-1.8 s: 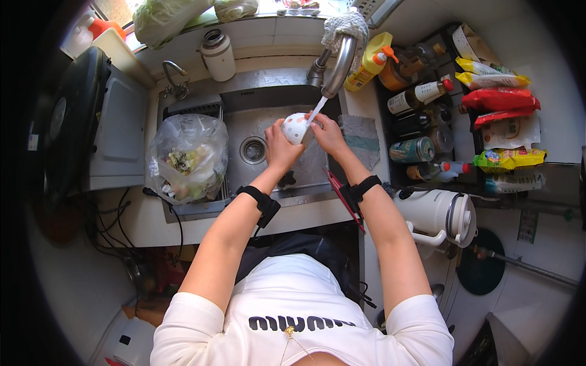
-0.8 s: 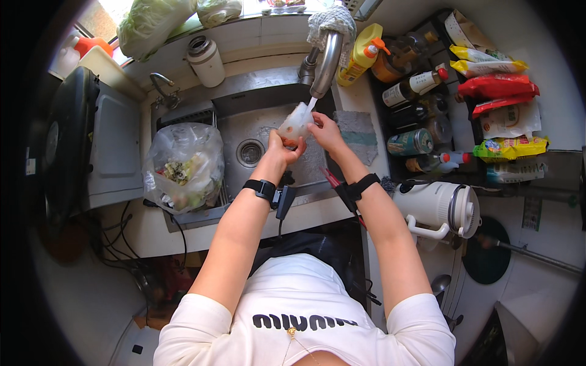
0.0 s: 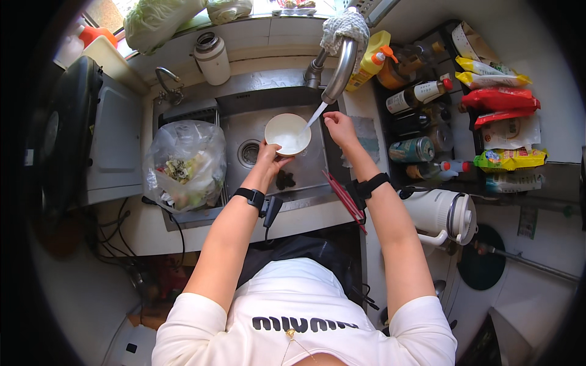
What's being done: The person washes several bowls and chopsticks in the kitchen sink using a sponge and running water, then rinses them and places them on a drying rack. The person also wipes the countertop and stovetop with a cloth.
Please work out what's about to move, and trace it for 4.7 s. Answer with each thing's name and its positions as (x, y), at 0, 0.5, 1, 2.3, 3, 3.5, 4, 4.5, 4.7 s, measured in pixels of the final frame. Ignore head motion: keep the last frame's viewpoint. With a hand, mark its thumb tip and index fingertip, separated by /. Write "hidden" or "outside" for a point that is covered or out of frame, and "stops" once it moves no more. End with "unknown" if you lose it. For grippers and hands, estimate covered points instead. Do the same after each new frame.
white bowl with orange pattern: (287, 134) (289, 131) (298, 133) (266, 136) (286, 111) (290, 125) (278, 155) (303, 193) (344, 205)
bunch of red chopsticks: (344, 199) (344, 199) (351, 205) (302, 145) (292, 155) (294, 153) (302, 150) (309, 142) (312, 140)
left hand: (283, 148)/(272, 137) (282, 147)/(273, 136) (290, 149)/(281, 135) (259, 149)/(242, 133) (279, 124)/(254, 97) (272, 135)/(259, 110) (261, 155)/(261, 137) (295, 188)/(283, 170) (336, 200)/(328, 185)
right hand: (325, 118)/(324, 115) (329, 112)/(331, 113) (328, 190)/(334, 183) (298, 126)/(306, 127) (287, 131)/(293, 136) (289, 127)/(295, 129) (298, 115)/(305, 115) (303, 111)/(309, 107) (306, 111)/(316, 107)

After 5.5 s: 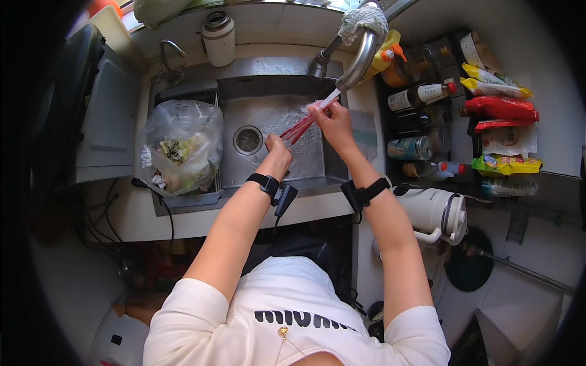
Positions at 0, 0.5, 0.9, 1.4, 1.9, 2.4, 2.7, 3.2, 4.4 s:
white bowl with orange pattern: (365, 191) (379, 191) stops
bunch of red chopsticks: (301, 125) (306, 125) (306, 124) (306, 119) (303, 129) (301, 126) (300, 122) (305, 117) (283, 108)
left hand: (274, 135)/(278, 134) (279, 135)/(284, 132) (283, 131)/(290, 129) (285, 125)/(291, 123) (287, 134)/(287, 142) (288, 147)/(283, 145) (288, 147)/(285, 143) (299, 135)/(303, 133) (298, 130)/(298, 132)
right hand: (310, 106)/(313, 108) (312, 112)/(316, 115) (304, 118)/(307, 117) (305, 112)/(307, 111) (308, 111)/(304, 116) (308, 109)/(302, 112) (295, 124)/(294, 120) (303, 115)/(302, 111) (339, 77)/(330, 82)

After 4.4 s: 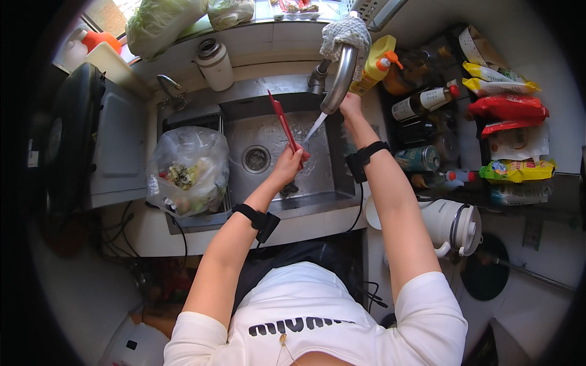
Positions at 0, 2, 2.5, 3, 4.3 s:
white bowl with orange pattern: (374, 211) (374, 211) (374, 211) (387, 255) (420, 271)
bunch of red chopsticks: (286, 127) (321, 123) (397, 285) (418, 318) (416, 275)
small red-rimmed bowl with spoon: hidden (432, 253) (432, 253) (432, 253) (441, 270)
left hand: (301, 148)/(302, 150) (244, 159)/(246, 145) (358, 198)/(348, 189) (364, 244)/(365, 238) (400, 255)/(392, 240)
right hand: (339, 90)/(331, 96) (321, 168)/(311, 162) (412, 291)/(405, 283) (431, 319)/(429, 312) (429, 275)/(423, 276)

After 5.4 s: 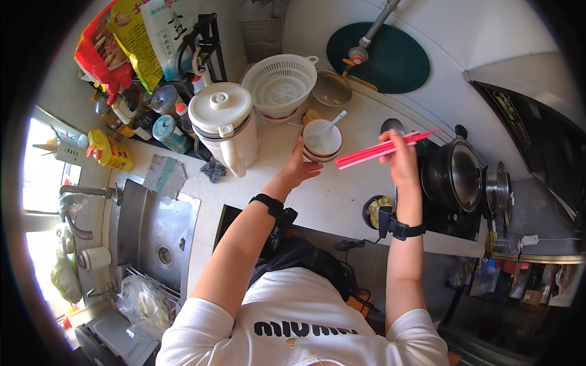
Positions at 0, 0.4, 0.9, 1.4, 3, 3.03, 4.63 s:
white bowl with orange pattern: (320, 149) (350, 131) stops
bunch of red chopsticks: (385, 149) (364, 118) (288, 88) (269, 110) stops
small red-rimmed bowl with spoon: (322, 137) (356, 123) stops
left hand: (301, 138)/(304, 148) (292, 159)/(295, 164) (280, 167)/(285, 168) (296, 153)/(296, 151) (277, 179)/(281, 176) (276, 180)/(281, 177) (170, 241)/(173, 236)
right hand: (394, 132)/(385, 138) (360, 105)/(351, 107) (307, 78)/(309, 87) (339, 145)/(352, 144) (296, 111)/(296, 107) (297, 111)/(297, 108) (218, 224)/(208, 216)

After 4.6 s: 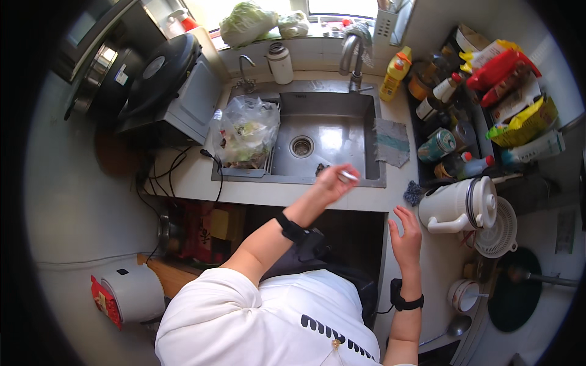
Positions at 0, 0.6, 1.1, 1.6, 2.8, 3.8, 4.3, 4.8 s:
left hand: (346, 164)/(351, 167) (238, 107)/(264, 101) (315, 127)/(323, 113) (313, 152)/(328, 130) (330, 173)/(337, 160) (330, 190)/(337, 178) (329, 183)/(331, 171) (263, 159)/(263, 147)
right hand: (392, 222)/(397, 210) (370, 205)/(373, 200) (343, 132)/(340, 124) (419, 261)/(423, 258) (477, 260)/(478, 260) (462, 240)/(469, 232) (458, 256)/(461, 249) (330, 149)/(327, 143)

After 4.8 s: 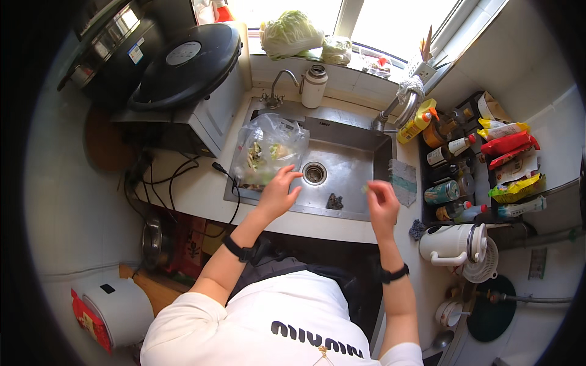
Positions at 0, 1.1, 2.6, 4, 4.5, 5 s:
white and green dishcloth: (411, 89) (411, 89) hidden (398, 204) (400, 290) (394, 347)
left hand: (299, 190)/(299, 177) (315, 180)/(323, 173) (358, 230)/(367, 221) (351, 195)/(358, 174) (377, 241)/(388, 230) (387, 254)/(394, 248)
right hand: (372, 192)/(372, 188) (369, 214)/(384, 202) (422, 322)/(417, 316) (414, 197)/(411, 187) (408, 293)/(411, 285) (390, 349)/(398, 348)

